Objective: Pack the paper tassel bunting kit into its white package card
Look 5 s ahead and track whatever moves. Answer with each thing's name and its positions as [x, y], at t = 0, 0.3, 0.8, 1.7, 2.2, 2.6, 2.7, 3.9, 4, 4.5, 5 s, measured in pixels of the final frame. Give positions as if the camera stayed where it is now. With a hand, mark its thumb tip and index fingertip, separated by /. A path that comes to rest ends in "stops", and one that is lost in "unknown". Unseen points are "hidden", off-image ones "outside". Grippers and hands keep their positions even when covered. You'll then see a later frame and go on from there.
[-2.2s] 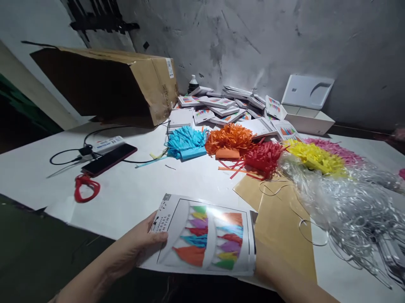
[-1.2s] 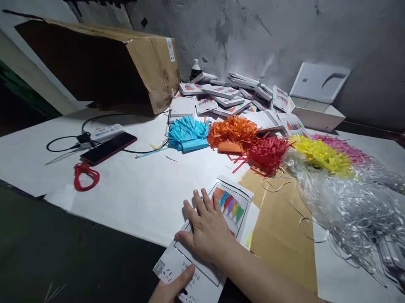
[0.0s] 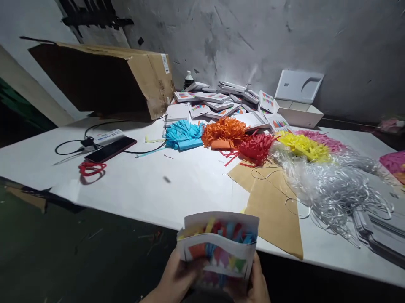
white bunting package card: [217, 257] [244, 248] [249, 156] [234, 179] [223, 268] [234, 267] [235, 264] [231, 250] [231, 248] [232, 247] [228, 248]
left hand: [205, 260]/[202, 248] [210, 257]/[201, 223] [150, 215]/[143, 195] [170, 194]/[161, 163] [204, 236]/[198, 204] [210, 227]/[217, 217] [216, 224]/[219, 223] [223, 217]/[226, 218] [223, 217]/[226, 219] [227, 222]/[225, 223] [228, 231]/[231, 217]
right hand: [229, 280]/[239, 245] [268, 257]/[266, 238] [254, 186]/[251, 177] [249, 207]/[243, 192] [260, 250]/[270, 224] [271, 290]/[272, 254] [271, 281]/[274, 262] [251, 229]/[253, 221] [251, 230]/[255, 224] [246, 227]/[246, 223] [258, 235]/[245, 218]

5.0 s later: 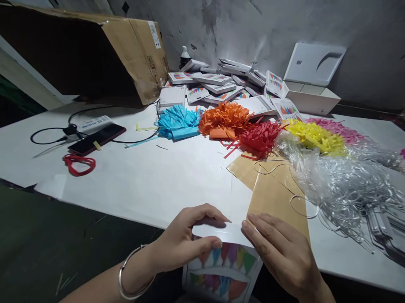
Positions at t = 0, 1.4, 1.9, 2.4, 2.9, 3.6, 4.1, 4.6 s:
white bunting package card: [223, 266] [215, 267] [218, 265] [224, 263] [227, 268] [228, 281] [239, 264] [250, 266]
left hand: [223, 245]/[227, 226] [234, 239]/[233, 209] [225, 229]/[234, 211] [223, 225]/[233, 221] [229, 234]/[239, 211] [241, 244]/[232, 199] [260, 269]/[277, 276] [267, 260]/[277, 262]
right hand: [259, 244]/[245, 228] [237, 240]/[227, 217] [247, 232]/[233, 212] [258, 232]/[244, 213] [254, 240]/[239, 224] [252, 251]/[229, 232] [270, 251]/[254, 255] [281, 253]/[260, 239]

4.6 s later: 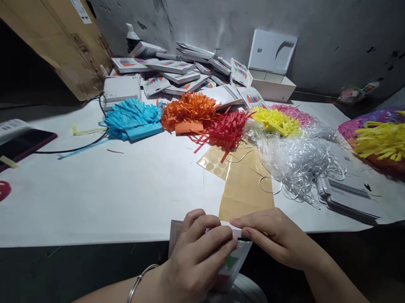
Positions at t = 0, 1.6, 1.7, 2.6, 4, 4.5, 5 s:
white bunting package card: [212, 257] [130, 207] [144, 203] [147, 199] stops
tan sheet of round stickers: [248, 192] [248, 192] [248, 192] [236, 197] [243, 196] [241, 202] [241, 191]
clear round sticker: hidden hidden hidden hidden [264, 212] [270, 223] [252, 211]
left hand: [228, 246]/[238, 244] [181, 142]/[179, 158] [193, 141]/[190, 157] unknown
right hand: [243, 234]/[225, 227] [261, 224]/[257, 216] [262, 225]/[258, 215] [257, 240]/[251, 225] [268, 222]/[266, 206] [280, 224]/[276, 225] unknown

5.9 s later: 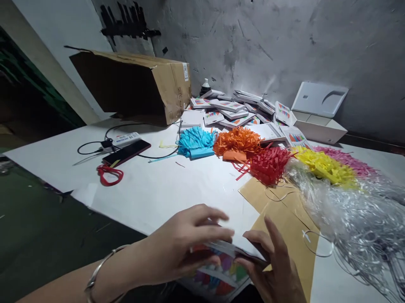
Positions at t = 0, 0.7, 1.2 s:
white bunting package card: [218, 265] [225, 286] [225, 287]
left hand: [216, 250]/[233, 224] [233, 247]/[247, 247] [235, 246]/[248, 246]
right hand: [248, 257]/[268, 218] [266, 270]/[264, 276] [254, 256]/[252, 262]

